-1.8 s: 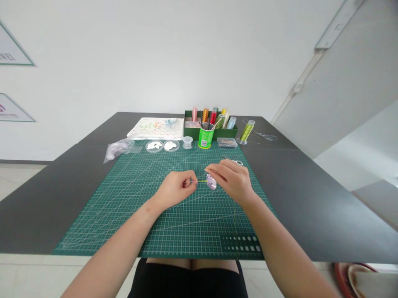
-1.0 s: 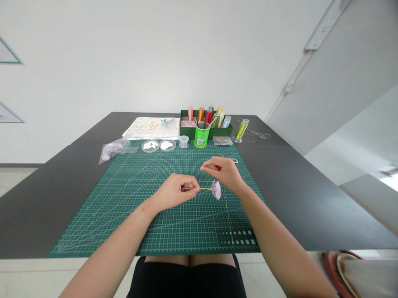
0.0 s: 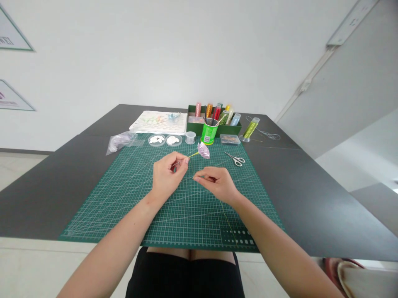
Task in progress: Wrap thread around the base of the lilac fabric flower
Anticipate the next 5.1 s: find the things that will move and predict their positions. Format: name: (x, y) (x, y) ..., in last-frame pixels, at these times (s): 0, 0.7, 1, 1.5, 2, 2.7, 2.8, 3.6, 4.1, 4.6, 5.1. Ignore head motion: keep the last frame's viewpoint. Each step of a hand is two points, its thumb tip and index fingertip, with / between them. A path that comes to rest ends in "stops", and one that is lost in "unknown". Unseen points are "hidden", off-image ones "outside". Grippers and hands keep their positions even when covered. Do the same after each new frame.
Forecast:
lilac fabric flower with green stem: (203, 151) (204, 157) (207, 166) (221, 185) (227, 190) (209, 155) (207, 153) (207, 163) (219, 187) (227, 195) (219, 166)
thin green thread: (225, 215) hidden hidden hidden (231, 210) (224, 210) (223, 209) (232, 207) (238, 206) (235, 209) hidden
left hand: (185, 159)/(187, 165) (189, 162)/(191, 167) (195, 170)/(197, 173) (204, 184)/(207, 187) (208, 186)/(210, 189) (191, 163)/(195, 164) (190, 161)/(193, 162) (193, 168)/(195, 170) (201, 185)/(205, 187) (209, 191)/(212, 192) (199, 171)/(203, 171)
right hand: (194, 177)/(193, 182) (208, 172)/(201, 173) (212, 167)/(206, 168) (216, 160)/(212, 163) (213, 157)/(212, 162) (197, 175)/(199, 178) (195, 176)/(197, 179) (209, 168)/(209, 172) (216, 159)/(216, 166) (212, 158)/(215, 165) (200, 177)/(205, 180)

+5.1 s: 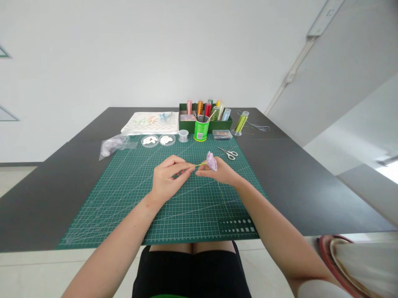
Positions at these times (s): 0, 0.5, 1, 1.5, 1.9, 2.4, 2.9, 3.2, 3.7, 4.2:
lilac fabric flower with green stem: (211, 161) (206, 157) (204, 156) (204, 154) (202, 152) (202, 150) (183, 140) (202, 154) (203, 154) (203, 151)
thin green thread: hidden hidden hidden hidden hidden hidden (225, 202) (221, 207) (211, 219) (215, 216)
left hand: (192, 168)/(196, 168) (189, 163)/(190, 165) (187, 162)/(189, 164) (189, 163)/(191, 166) (189, 162)/(190, 165) (189, 162)/(190, 165) (176, 152)/(176, 156) (187, 160)/(188, 164) (189, 163)/(190, 168) (193, 164)/(194, 166)
right hand: (195, 173)/(200, 176) (189, 182)/(195, 183) (195, 177)/(180, 156) (193, 163)/(186, 163) (193, 161)/(190, 163) (189, 166)/(187, 173) (199, 159)/(200, 166) (197, 164)/(190, 154) (195, 157)/(188, 163) (195, 159)/(195, 160)

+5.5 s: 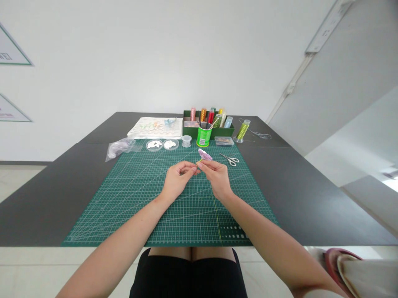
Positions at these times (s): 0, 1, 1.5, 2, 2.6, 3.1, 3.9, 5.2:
lilac fabric flower with green stem: (205, 156) (212, 165) (214, 168) (208, 161) (193, 149) (195, 153) (210, 178) (217, 179)
thin green thread: (216, 215) (218, 212) (219, 213) (221, 213) (220, 214) (221, 213) (227, 212) (226, 211)
left hand: (198, 169)/(196, 169) (201, 172)/(199, 175) (202, 175)/(200, 179) (196, 169)/(194, 174) (182, 160)/(182, 165) (185, 163)/(184, 169) (196, 177)/(197, 179) (201, 177)/(202, 180)
right hand: (197, 164)/(196, 165) (196, 166)/(200, 169) (196, 166)/(198, 169) (196, 165)/(199, 170) (192, 172)/(193, 176) (195, 174)/(196, 179) (205, 161)/(201, 161) (201, 163)/(198, 163)

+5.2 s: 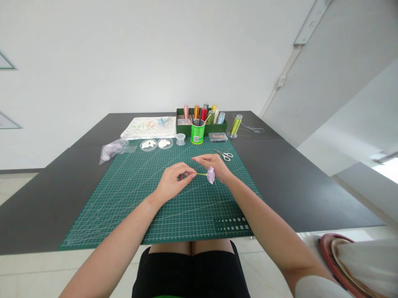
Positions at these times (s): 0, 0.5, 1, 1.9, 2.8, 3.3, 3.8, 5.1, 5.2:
lilac fabric flower with green stem: (210, 175) (193, 153) (194, 157) (187, 150) (198, 156) (197, 153) (200, 150) (197, 144) (196, 146)
thin green thread: (221, 205) (216, 206) (213, 204) hidden hidden hidden hidden hidden hidden
left hand: (195, 173)/(196, 176) (179, 160)/(181, 162) (183, 160)/(182, 164) (178, 157)/(178, 161) (190, 164)/(190, 167) (189, 163)/(191, 167) (189, 154)/(192, 156) (184, 154)/(185, 155) (184, 154)/(184, 155)
right hand: (194, 160)/(191, 160) (183, 174)/(179, 175) (186, 167)/(185, 172) (209, 154)/(204, 150) (188, 160)/(186, 161) (188, 159)/(189, 162) (193, 156)/(193, 158) (192, 160)/(190, 162) (193, 160)/(191, 162)

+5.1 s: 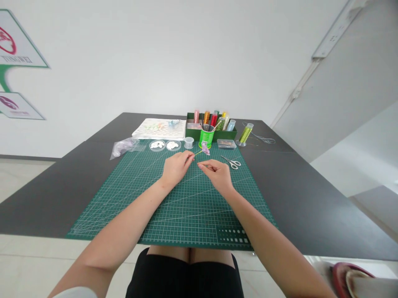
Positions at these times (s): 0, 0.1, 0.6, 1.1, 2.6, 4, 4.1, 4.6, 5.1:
lilac fabric flower with green stem: (205, 149) (205, 150) (214, 172) (223, 181) (200, 143) (218, 157) (217, 155) (214, 152) (212, 152)
left hand: (192, 157)/(193, 158) (192, 158)/(192, 159) (202, 171)/(201, 174) (208, 180)/(209, 180) (191, 154)/(191, 156) (202, 165)/(206, 164) (202, 164)/(205, 164) stops
right hand: (199, 165)/(197, 166) (201, 164)/(199, 166) (219, 152)/(214, 153) (221, 150)/(216, 151) (195, 179)/(192, 179) (200, 162)/(197, 165) (200, 162)/(198, 167) (205, 160)/(204, 160) (204, 160)/(203, 161)

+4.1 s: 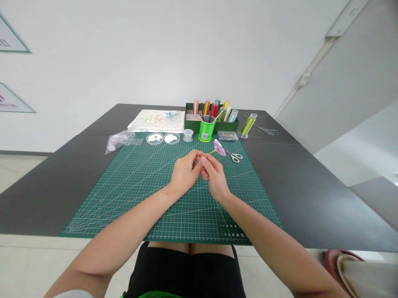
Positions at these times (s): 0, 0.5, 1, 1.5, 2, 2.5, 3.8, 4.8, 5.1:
lilac fabric flower with green stem: (218, 148) (215, 145) (213, 145) (214, 145) (218, 143) (217, 143) (198, 152) (215, 195) (214, 191)
thin green thread: hidden (225, 214) (225, 213) (224, 212) (223, 210) (223, 208) (209, 213) (230, 203) (229, 201)
left hand: (202, 158)/(205, 158) (202, 157)/(203, 158) (204, 158)/(202, 159) (204, 156)/(204, 159) (207, 157)/(205, 160) (206, 159)/(206, 160) (191, 166)/(188, 170) (199, 192)/(200, 196) (197, 191)/(197, 196)
right hand: (200, 156)/(198, 162) (205, 154)/(204, 154) (204, 154)/(203, 155) (205, 153)/(204, 154) (209, 152)/(208, 152) (208, 153)/(207, 153) (198, 176)/(189, 176) (219, 168)/(215, 172) (219, 169)/(217, 173)

